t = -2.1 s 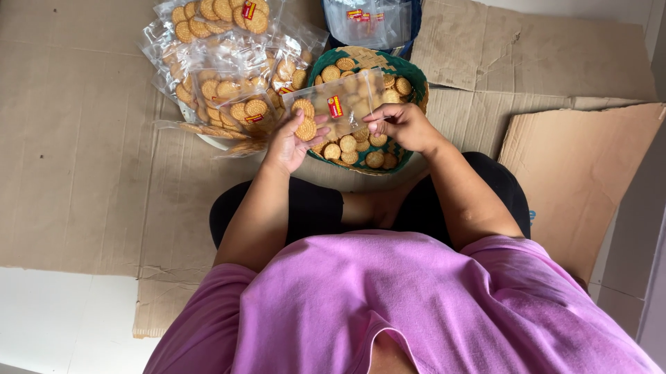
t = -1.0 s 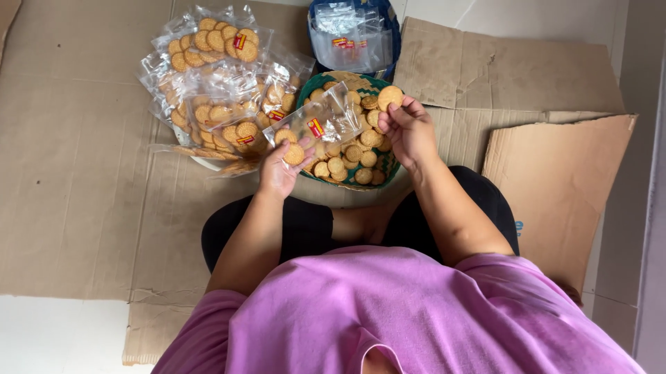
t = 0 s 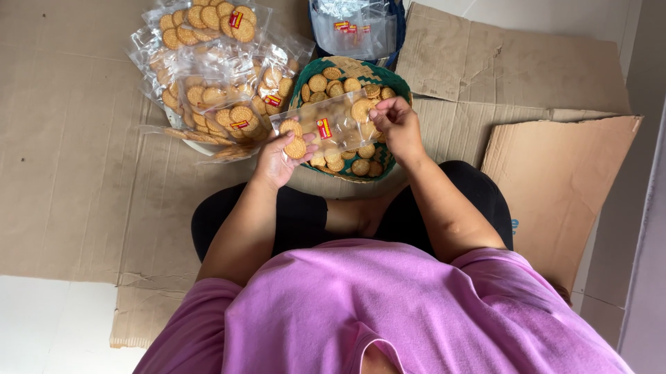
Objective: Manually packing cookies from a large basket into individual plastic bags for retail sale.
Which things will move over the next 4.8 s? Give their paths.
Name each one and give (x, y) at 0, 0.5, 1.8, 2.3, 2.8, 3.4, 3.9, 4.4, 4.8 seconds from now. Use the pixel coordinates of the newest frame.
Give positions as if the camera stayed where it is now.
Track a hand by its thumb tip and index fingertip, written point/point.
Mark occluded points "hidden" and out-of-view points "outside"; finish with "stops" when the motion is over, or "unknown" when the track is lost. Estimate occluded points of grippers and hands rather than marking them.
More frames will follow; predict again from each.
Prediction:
round golden cookie: (362, 110) (327, 143) (315, 133) (313, 133) (297, 125) (299, 128) (304, 131) stops
round golden cookie: hidden hidden hidden hidden hidden hidden (365, 111) (377, 107) (352, 135)
left hand: (291, 130)/(290, 128) (311, 143)/(304, 135) (318, 142)/(312, 140) (310, 133)/(311, 139) (289, 124)/(296, 128) (292, 126)/(300, 132) (298, 130)/(304, 136) stops
right hand: (369, 113)/(377, 107) (345, 151)/(345, 134) (341, 155)/(338, 129) (345, 156)/(334, 135) (361, 135)/(365, 136) (359, 138)/(366, 120) (368, 112)/(377, 104) (384, 101)/(390, 98) (360, 120)/(355, 121)

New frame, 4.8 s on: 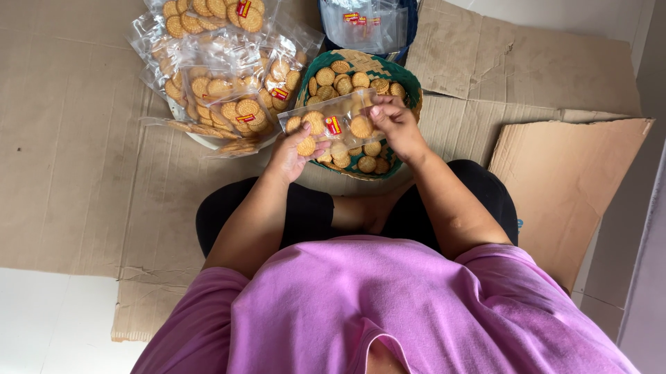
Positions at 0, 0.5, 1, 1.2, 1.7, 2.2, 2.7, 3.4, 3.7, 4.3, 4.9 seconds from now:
clear plastic bag with red label: (330, 124) (335, 126) (335, 128) (335, 131) (337, 130) (328, 117) (331, 122) (321, 111) (320, 112) (321, 116) (323, 120)
round golden cookie: (313, 123) (320, 125) (321, 124) (321, 126) (323, 124) (309, 116) (314, 118) (302, 112) (301, 112) (304, 115) (306, 117)
round golden cookie: (361, 127) (343, 129) (335, 137) (328, 142) (328, 141) (319, 133) (321, 136) (311, 129) (310, 129) (311, 131) (314, 134)
left hand: (307, 122)/(312, 128) (316, 125)/(319, 130) (317, 126)/(316, 128) (319, 127)/(317, 127) (327, 135)/(319, 127) (311, 122)/(307, 121) (315, 127)/(308, 123) (305, 121)/(299, 118) (305, 122)/(297, 120) (305, 123)/(298, 120) (309, 125)/(303, 121)
right hand: (370, 111)/(364, 112) (353, 138)/(351, 118) (354, 137)/(351, 130) (353, 146)/(344, 132) (358, 149)/(344, 126) (375, 135)/(373, 116) (375, 115)/(380, 124) (363, 145)/(379, 137) (381, 141)/(383, 136) (394, 98)/(404, 85) (391, 100)/(399, 88)

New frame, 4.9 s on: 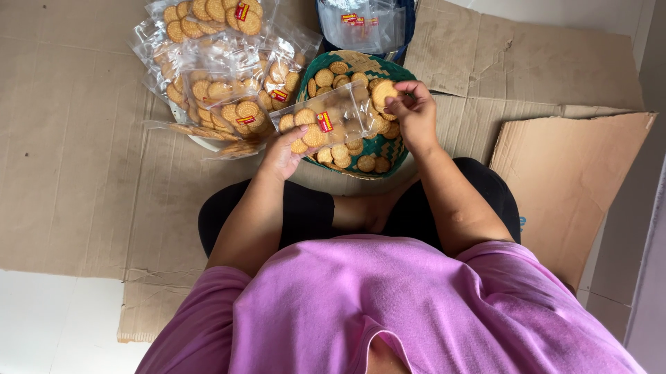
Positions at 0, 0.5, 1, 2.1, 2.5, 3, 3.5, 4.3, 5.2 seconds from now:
clear plastic bag with red label: (322, 121) (321, 118) (333, 128) (347, 135) (340, 147) (308, 113) (319, 118) (347, 143) (343, 145)
round golden cookie: (305, 118) (302, 117) (318, 124) hidden hidden hidden hidden hidden hidden
round golden cookie: (385, 96) (346, 115) (343, 132) (348, 128) hidden hidden hidden hidden hidden
round golden cookie: hidden hidden hidden hidden hidden hidden hidden (368, 98) (356, 138)
left hand: (307, 126)/(302, 123) (306, 124)/(301, 122) (320, 133)/(312, 125) (314, 126)/(331, 121) (341, 158)/(341, 148) (309, 127)/(307, 121) (319, 134)/(316, 126) (340, 161)/(339, 152) (339, 160)/(338, 149)
right hand: (388, 99)/(396, 87) (377, 107)/(372, 98) (351, 140)/(357, 132) (355, 132)/(361, 125) (347, 139)/(352, 134) (364, 141)/(365, 128) (355, 157)/(354, 142) (376, 97)/(380, 85) (361, 132)/(352, 127)

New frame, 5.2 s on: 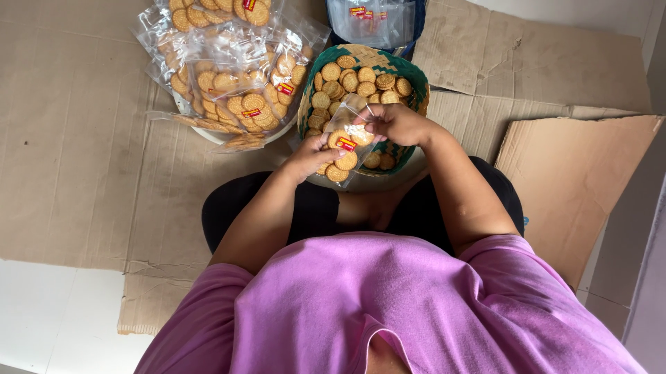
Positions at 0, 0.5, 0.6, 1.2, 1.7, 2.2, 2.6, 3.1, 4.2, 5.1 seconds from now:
clear plastic bag with red label: (348, 141) (345, 141) (346, 142) (339, 135) (307, 110) (302, 110) (313, 117) (321, 124) (337, 145) (344, 145)
round golden cookie: (361, 134) (356, 141) (353, 146) (347, 139) hidden hidden hidden hidden hidden hidden
round golden cookie: hidden hidden hidden hidden hidden hidden (383, 120) (387, 99) (348, 119) (348, 129)
left hand: (343, 156)/(343, 145) (343, 153)/(342, 142) (344, 154)/(343, 143) (343, 146)/(340, 127) (314, 116)/(307, 106) (309, 114)/(303, 103) (316, 123)/(312, 110) (323, 134)/(318, 121) (341, 157)/(341, 133) (347, 164)/(345, 145)
right hand: (367, 128)/(357, 123) (362, 134)/(358, 129) (365, 134)/(360, 133) (349, 126)/(344, 120) (371, 133)/(380, 125) (369, 157)/(381, 150) (374, 141)/(372, 139) (394, 98)/(393, 90) (354, 126)/(356, 118) (358, 131)/(356, 122)

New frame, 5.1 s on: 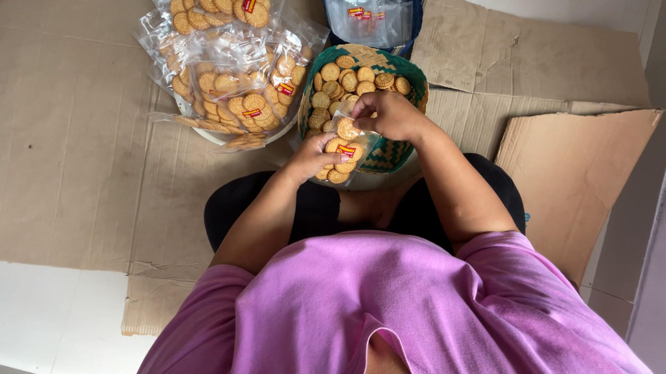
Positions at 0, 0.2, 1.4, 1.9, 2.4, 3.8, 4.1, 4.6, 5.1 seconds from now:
clear plastic bag with red label: (344, 144) (344, 145) (324, 128) (337, 143) (345, 151) (339, 150) (338, 156) (338, 151) (346, 152)
round golden cookie: (348, 128) (347, 129) (314, 116) (329, 130) (338, 139) (335, 136) hidden hidden hidden
round golden cookie: hidden hidden hidden (378, 98) (365, 112) (354, 141) (351, 144) (349, 138) hidden
left hand: (348, 163)/(346, 144) (347, 162)/(345, 142) (321, 123)/(322, 119) (336, 139)/(336, 136) (346, 150)/(345, 147) (344, 150)/(343, 140) (346, 145)/(346, 130) (334, 128)/(338, 127) (322, 125)/(324, 126)
right hand: (358, 130)/(356, 121) (358, 136)/(356, 122) (358, 165)/(365, 145) (379, 102)/(387, 90) (364, 116)/(369, 101) (354, 139)/(357, 130) (351, 137)/(352, 129) (348, 128)/(352, 123) (361, 121)/(362, 124)

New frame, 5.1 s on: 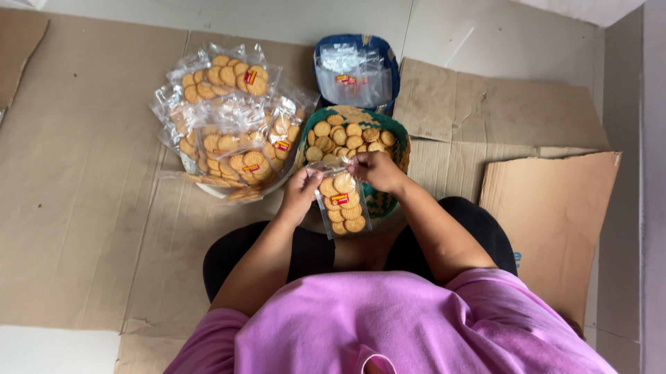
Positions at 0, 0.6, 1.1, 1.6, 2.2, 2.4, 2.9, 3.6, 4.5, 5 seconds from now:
clear plastic bag with red label: (339, 197) (341, 199) (348, 192) (349, 183) (355, 161) (355, 160) (353, 159) (353, 156) (222, 96) (222, 96)
left hand: (317, 175)/(319, 175) (319, 174)/(320, 175) (340, 191)/(336, 177) (343, 196)/(340, 187) (336, 191)/(337, 184) (337, 194)/(336, 184) (338, 192)/(335, 183) (339, 190)/(337, 180) (341, 194)/(344, 184) (336, 179)/(345, 174)
right hand: (351, 169)/(353, 172) (353, 172)/(354, 172) (358, 165)/(360, 168) (362, 153)/(366, 158) (386, 136)/(384, 144) (386, 136)/(384, 142) (383, 135)/(382, 141) (377, 134)/(376, 142) (252, 111)/(256, 120) (323, 104)/(325, 103)

